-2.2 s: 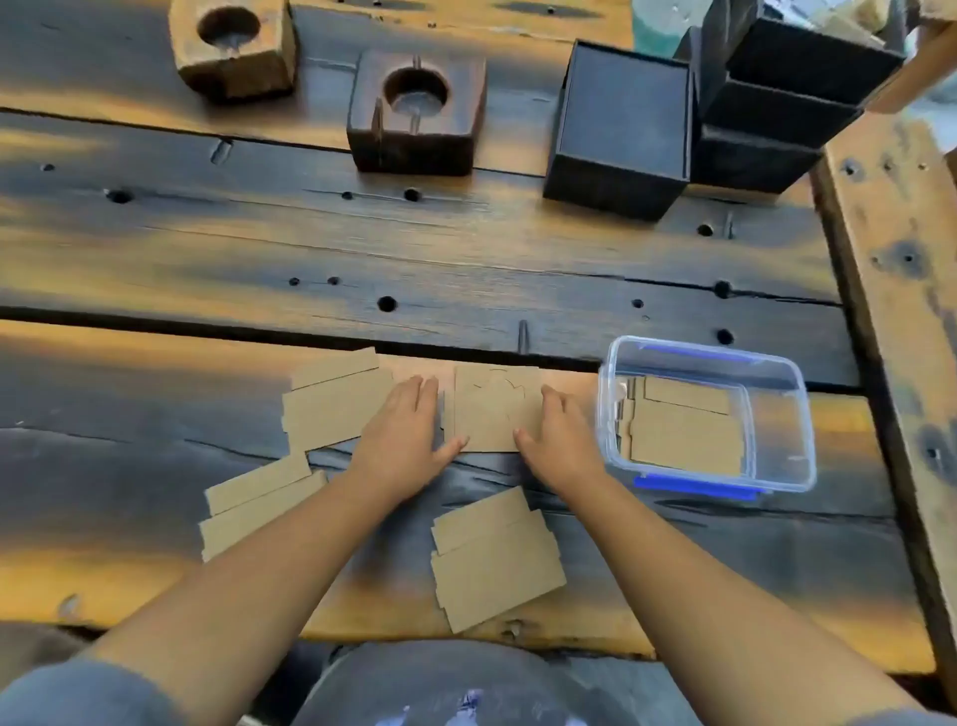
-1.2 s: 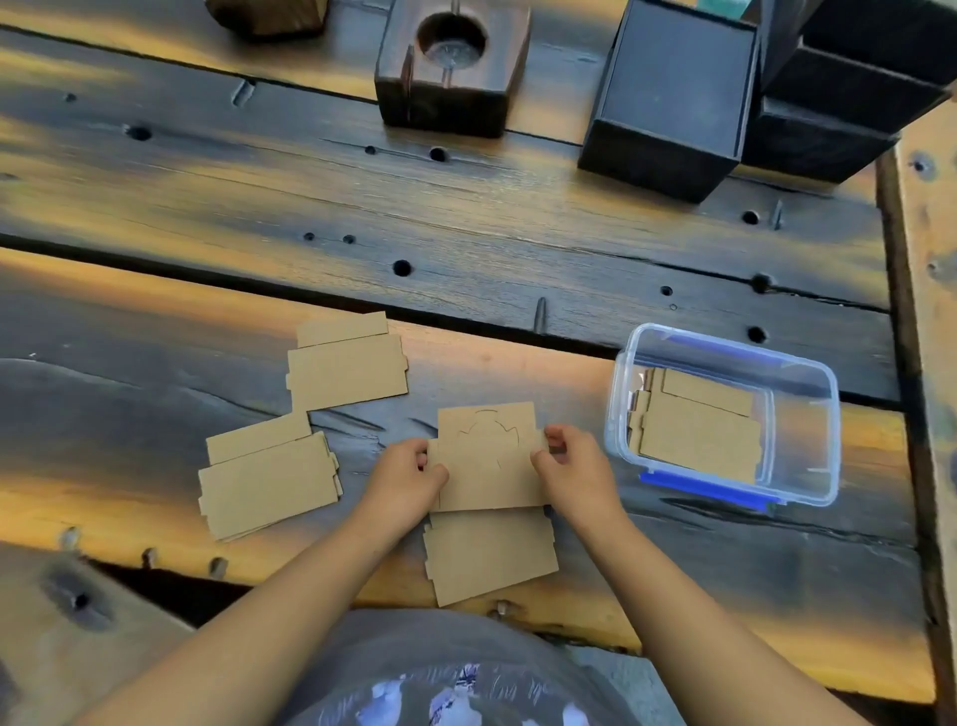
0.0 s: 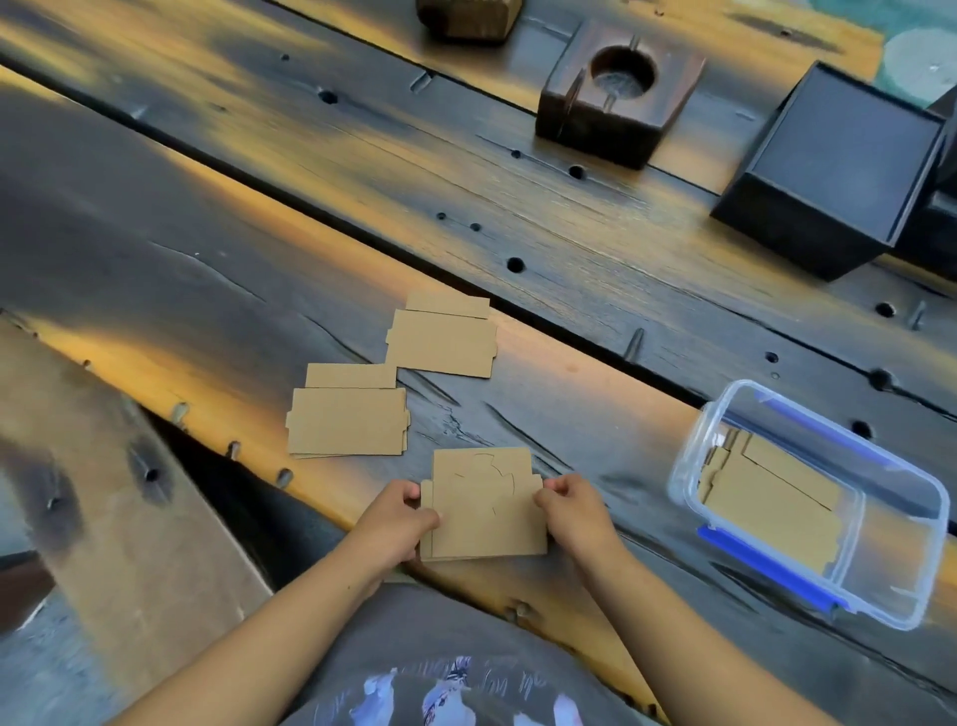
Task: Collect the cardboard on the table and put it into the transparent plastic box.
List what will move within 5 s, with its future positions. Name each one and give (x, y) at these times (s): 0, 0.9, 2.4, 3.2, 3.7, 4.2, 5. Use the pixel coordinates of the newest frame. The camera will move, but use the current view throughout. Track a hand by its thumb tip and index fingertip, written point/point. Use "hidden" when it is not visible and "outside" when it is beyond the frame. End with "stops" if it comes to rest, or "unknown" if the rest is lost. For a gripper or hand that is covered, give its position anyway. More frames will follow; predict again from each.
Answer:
cardboard sheet with die-cut pattern: (484, 501) (345, 403) (451, 325) (520, 357) (755, 460) (851, 500) (779, 502)
left hand: (439, 513)/(430, 501) (293, 410)/(298, 399) (399, 316)/(397, 308) (492, 351)/(473, 333) (719, 447)/(693, 420) (802, 480)/(787, 445) (748, 488)/(733, 447)
right hand: (544, 499)/(548, 500) (400, 407)/(398, 403) (497, 328)/(503, 330) (532, 373)/(569, 381) (782, 478)/(811, 486) (903, 527)/(925, 522) (823, 522)/(831, 511)

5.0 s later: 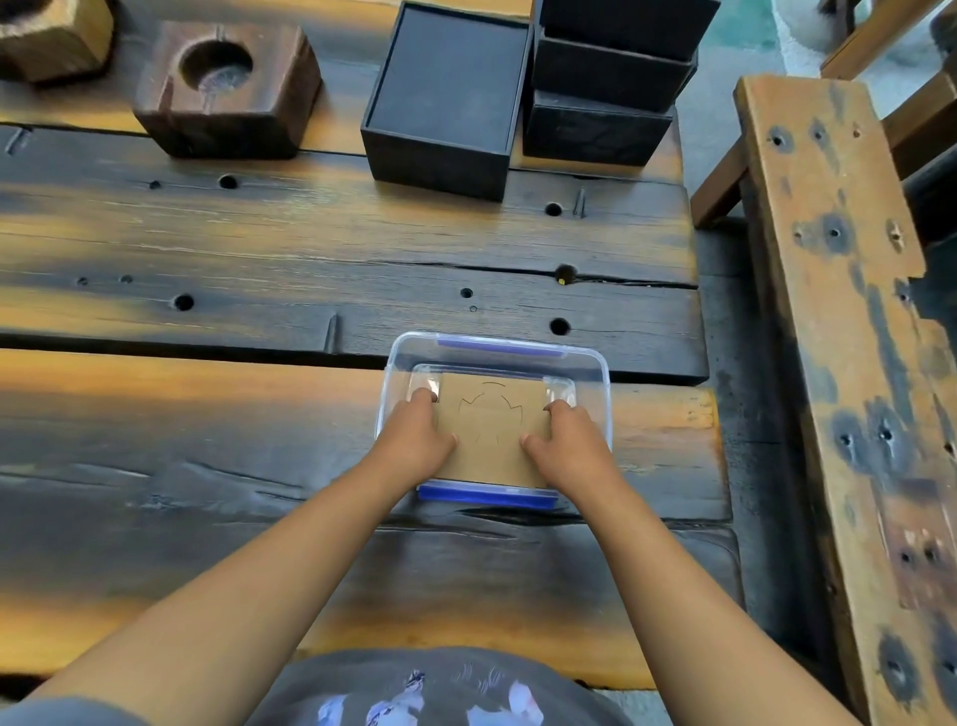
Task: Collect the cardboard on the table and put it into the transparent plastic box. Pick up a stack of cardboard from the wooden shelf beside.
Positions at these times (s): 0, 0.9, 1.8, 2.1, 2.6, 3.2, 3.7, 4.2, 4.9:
cardboard sheet with die-cut pattern: (490, 430) (491, 430) (475, 443) stops
left hand: (450, 431)/(437, 397) (475, 431)/(445, 407) (464, 450)/(464, 409) (561, 643)/(578, 592) unknown
right hand: (528, 431)/(543, 414) (512, 421)/(544, 409) (536, 475)/(566, 457) outside/(673, 719) unknown

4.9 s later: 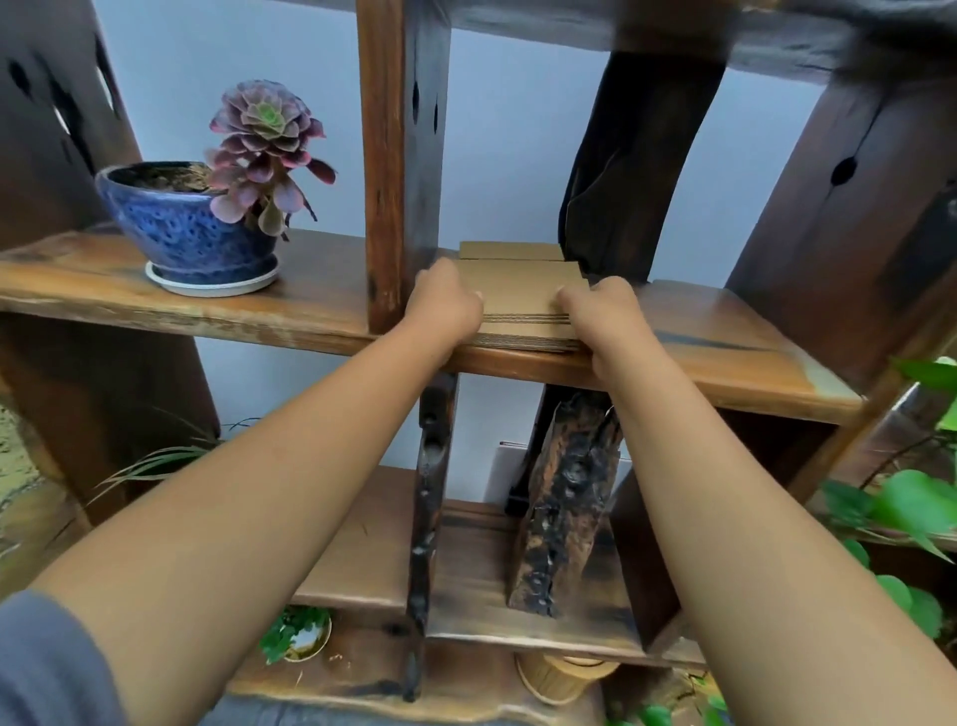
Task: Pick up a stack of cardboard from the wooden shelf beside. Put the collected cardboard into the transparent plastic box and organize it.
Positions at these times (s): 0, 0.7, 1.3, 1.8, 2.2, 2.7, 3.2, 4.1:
thick stack of cardboard: (517, 293) (606, 520) hidden hidden hidden hidden hidden hidden
left hand: (477, 291)/(461, 274) (549, 547)/(538, 436) unknown
right hand: (559, 292)/(566, 297) (646, 590)/(734, 485) unknown

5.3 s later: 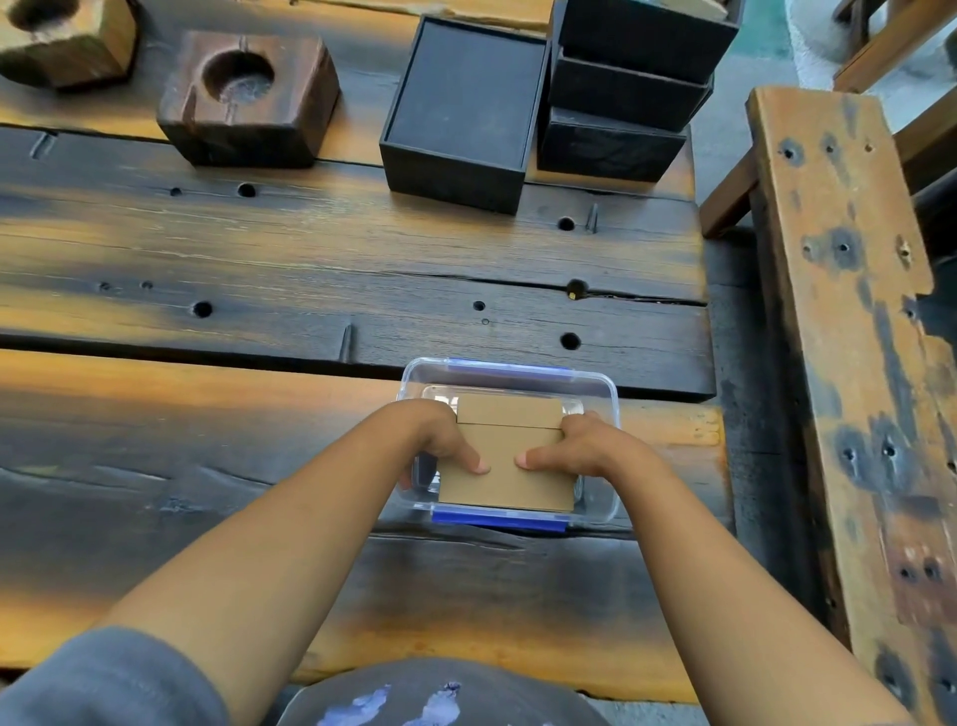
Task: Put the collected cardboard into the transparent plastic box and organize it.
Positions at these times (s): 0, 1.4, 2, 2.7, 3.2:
thick stack of cardboard: (508, 452) (501, 457) (499, 460) (500, 469) (492, 483)
transparent plastic box with blue clips: (508, 445) (508, 445) (502, 456) (504, 472) (483, 513)
left hand: (491, 477)/(451, 447) (489, 464)/(444, 439) (477, 467)/(449, 442) (477, 483)/(448, 433) (452, 499)/(440, 447)
right hand: (515, 459)/(555, 434) (507, 465)/(551, 435) (514, 464)/(564, 449) (512, 477)/(547, 459) (512, 493)/(552, 468)

